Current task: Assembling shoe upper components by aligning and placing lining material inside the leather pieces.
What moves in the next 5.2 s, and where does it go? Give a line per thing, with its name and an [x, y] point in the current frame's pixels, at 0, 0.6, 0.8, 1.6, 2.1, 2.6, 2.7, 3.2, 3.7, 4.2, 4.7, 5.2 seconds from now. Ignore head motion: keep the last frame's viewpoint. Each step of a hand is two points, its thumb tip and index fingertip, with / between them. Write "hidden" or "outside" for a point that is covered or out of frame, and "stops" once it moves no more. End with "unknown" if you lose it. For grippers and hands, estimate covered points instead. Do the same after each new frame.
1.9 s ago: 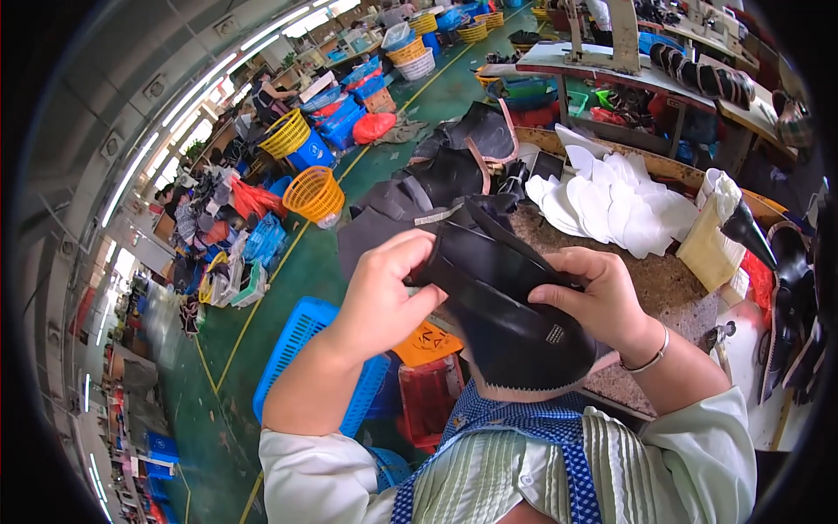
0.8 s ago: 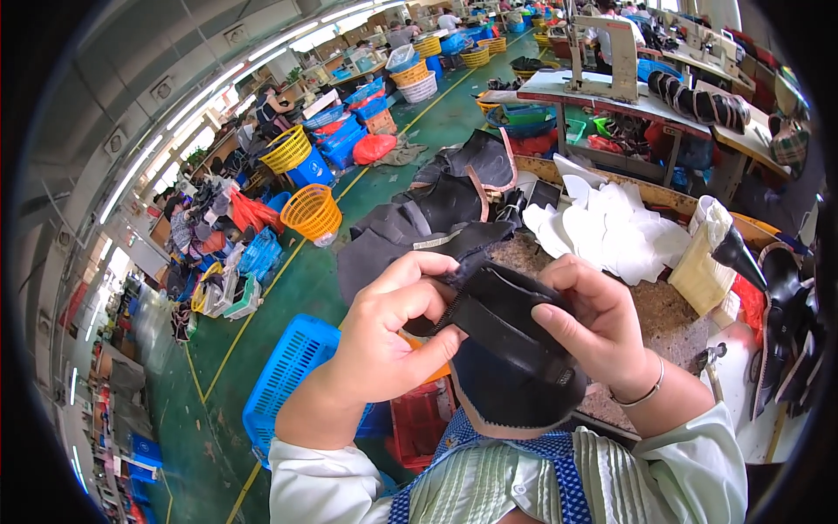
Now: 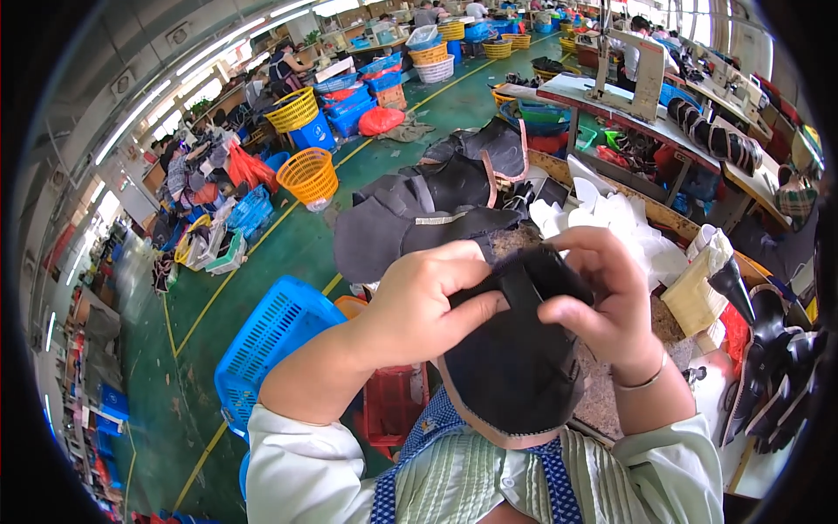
black fur-lined boot upper with strap: [511, 341] [545, 303] [536, 342] [532, 352] [522, 352] [517, 350] [512, 349] [506, 351] [506, 350] [503, 357] [492, 344] [507, 367]
left hand: [496, 307]/[488, 290] [494, 339]/[496, 332] [486, 362]/[489, 355] [494, 347]/[486, 306] [473, 347]/[470, 334] [479, 342]/[468, 338] [477, 332]/[463, 332] [484, 379]/[479, 348] [492, 388]/[491, 381] [499, 405]/[495, 397] [498, 388]/[504, 388] [479, 339]/[477, 299]
right hand: [540, 322]/[552, 256] [589, 383]/[576, 355] [565, 372]/[577, 339] [550, 360]/[560, 336] [546, 353]/[556, 337] [514, 362]/[522, 332] [509, 369]/[521, 329] [497, 385]/[516, 325] [489, 366]/[512, 309] [467, 294]/[508, 253] [516, 401]/[506, 343] [577, 361]/[582, 349]

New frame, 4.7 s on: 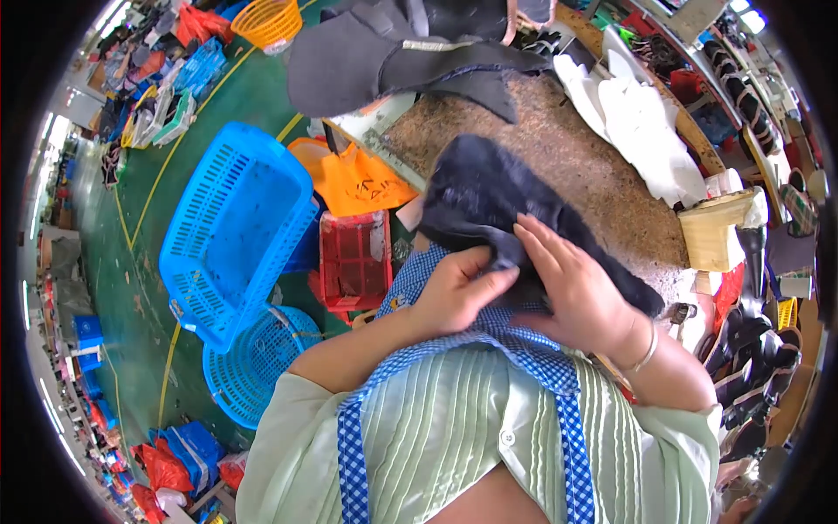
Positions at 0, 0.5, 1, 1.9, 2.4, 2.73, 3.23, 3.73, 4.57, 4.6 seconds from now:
black fur-lined boot upper with strap: [511, 216] [586, 280] [659, 385] [658, 101] [644, 179] [665, 202] [625, 202] [553, 204] [534, 198] [535, 196]
left hand: [513, 279]/[518, 278] [564, 230]/[565, 155] [672, 358]/[766, 252] [591, 103]/[584, 60] [613, 133]/[605, 104] [616, 122]/[613, 144] [581, 188]/[557, 219] [537, 286]/[543, 261] [543, 247]/[552, 226] [549, 247]/[553, 227]
right hand: [533, 300]/[532, 219] [660, 287]/[672, 274] unknown

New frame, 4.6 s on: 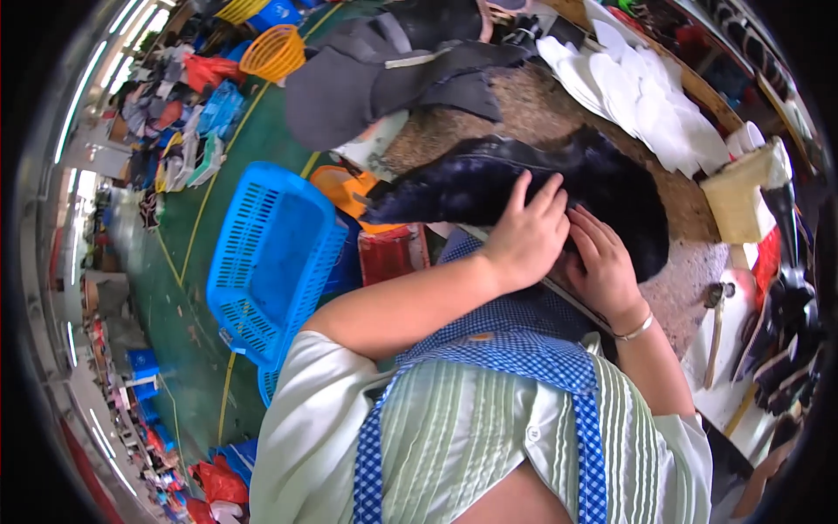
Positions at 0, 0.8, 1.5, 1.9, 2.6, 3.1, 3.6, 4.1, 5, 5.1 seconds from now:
black fur-lined boot upper with strap: [530, 186] [547, 190] [570, 183] [529, 150] [566, 190] [563, 192] [578, 187] [581, 196] [548, 200] [555, 195]
left hand: [553, 238]/[556, 215] [555, 226]/[553, 213] [552, 221]/[555, 214] [574, 203]/[562, 186] [564, 212]/[567, 203] [585, 257]/[589, 248] [589, 235]/[589, 228] [577, 171]/[588, 153] [516, 238]/[524, 220] [522, 245]/[526, 220]
right hand: [578, 257]/[573, 225] [577, 251]/[587, 193] [554, 257]/[559, 233] [571, 265]/[582, 248] [596, 289]/[597, 276] [603, 293]/[611, 282] [584, 296]/[596, 270] [586, 279]/[602, 252] [663, 212]/[637, 219] [618, 252]/[607, 241]

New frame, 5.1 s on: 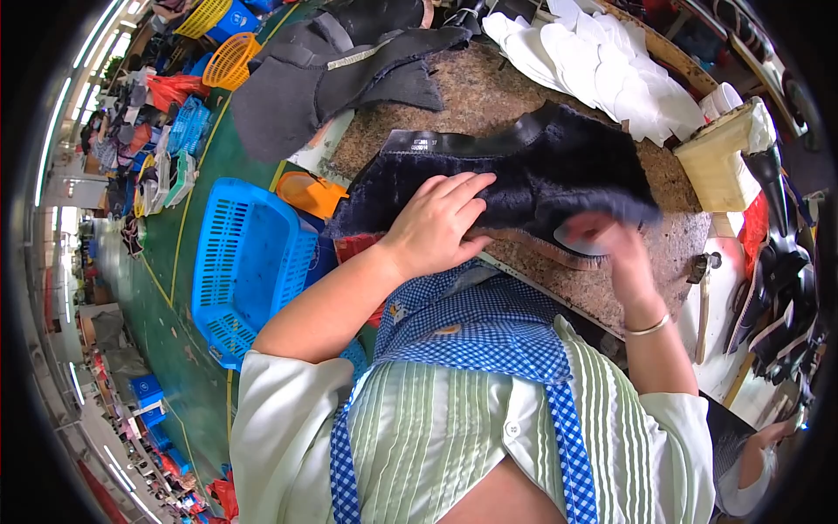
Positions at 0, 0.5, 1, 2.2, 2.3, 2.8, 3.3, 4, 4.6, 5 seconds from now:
black fur-lined boot upper with strap: [511, 181] [514, 171] [511, 167] [517, 173] [522, 176] [515, 181] [507, 180] [488, 175] [511, 173] [500, 176]
left hand: [482, 236]/[482, 210] [483, 230]/[488, 205] [478, 205]/[478, 203] [493, 204]/[504, 169] [469, 180]/[490, 140] [468, 223]/[484, 204] [449, 227]/[469, 208] [432, 241]/[433, 206] [468, 245]/[495, 208] [509, 242]/[515, 203]
right hand: [585, 235]/[574, 223] [532, 239]/[520, 215] [531, 242]/[503, 218] [521, 246]/[503, 219] [524, 241]/[510, 202] [603, 246]/[588, 206] [610, 212]/[623, 205] [482, 245]/[461, 183] [518, 266]/[518, 206] [580, 203]/[613, 154]

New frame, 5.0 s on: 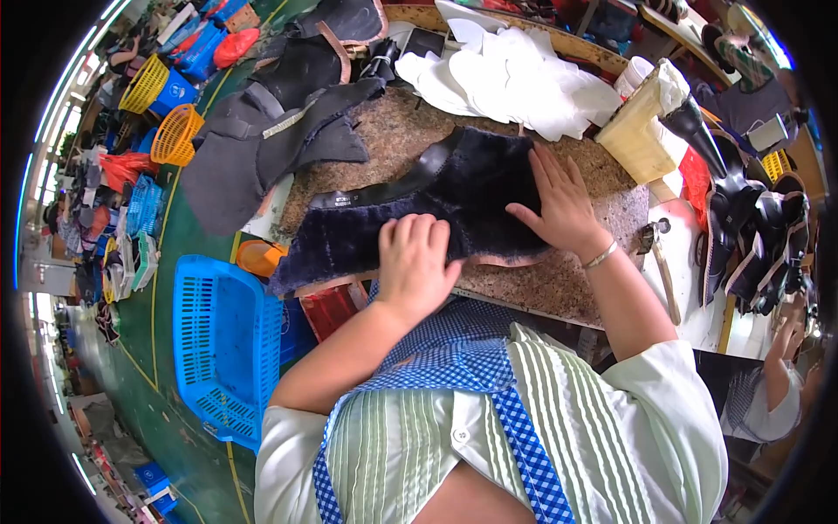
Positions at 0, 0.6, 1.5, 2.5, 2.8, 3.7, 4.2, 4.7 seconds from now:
black fur-lined boot upper with strap: [432, 207] [477, 191] [421, 214] [423, 326] [413, 289] [374, 259] [407, 203] [778, 193]
left hand: [454, 265]/[450, 228] [442, 216]/[443, 196] [351, 223]/[326, 233] [411, 279]/[380, 297] [394, 265]/[366, 278] [329, 277]/[333, 232] [357, 243]/[353, 256] [345, 269]/[321, 239]
right hand: [513, 212]/[533, 158] [606, 201]/[595, 132] [544, 117]/[551, 97] [391, 149]/[442, 146] [383, 117]/[420, 111] [504, 72]/[447, 92] [491, 241]/[495, 214] [792, 197]/[803, 198]

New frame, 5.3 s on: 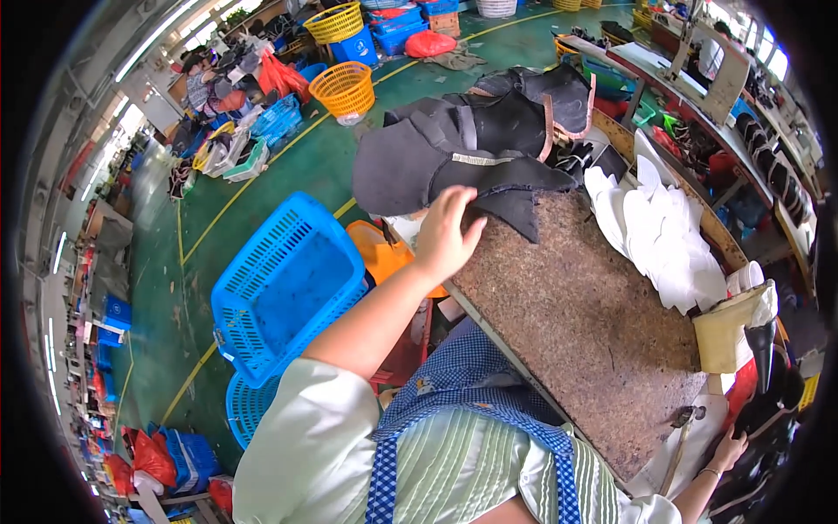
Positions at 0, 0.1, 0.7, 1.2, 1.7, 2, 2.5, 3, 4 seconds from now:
black fur-lined boot upper with strap: [766, 406] [768, 410] [754, 435] stops
black leather upper with tan edging: [498, 124] [498, 124] [498, 124] [490, 127] [539, 285] [565, 323] stops
grey-backed fur lining piece: [439, 170] [439, 169] [441, 175] [436, 238] [385, 108] [457, 163] stops
white heel stiffener piece: hidden hidden hidden hidden hidden hidden hidden [661, 288] [691, 271]
left hand: [484, 221]/[473, 193] [495, 192]/[476, 162] [463, 197]/[461, 191] [435, 258]/[433, 240] [420, 119]/[423, 97] [496, 177]/[492, 165] [609, 279]/[623, 253] [632, 315]/[646, 280] [609, 291]/[632, 243]
right hand: [734, 427]/[746, 434] [742, 426]/[751, 435] [620, 271]/[630, 243] [523, 167]/[519, 160] [591, 384]/[586, 368] [612, 397]/[622, 367] [666, 292]/[669, 296] [660, 292]/[670, 287] [728, 271]/[716, 263]

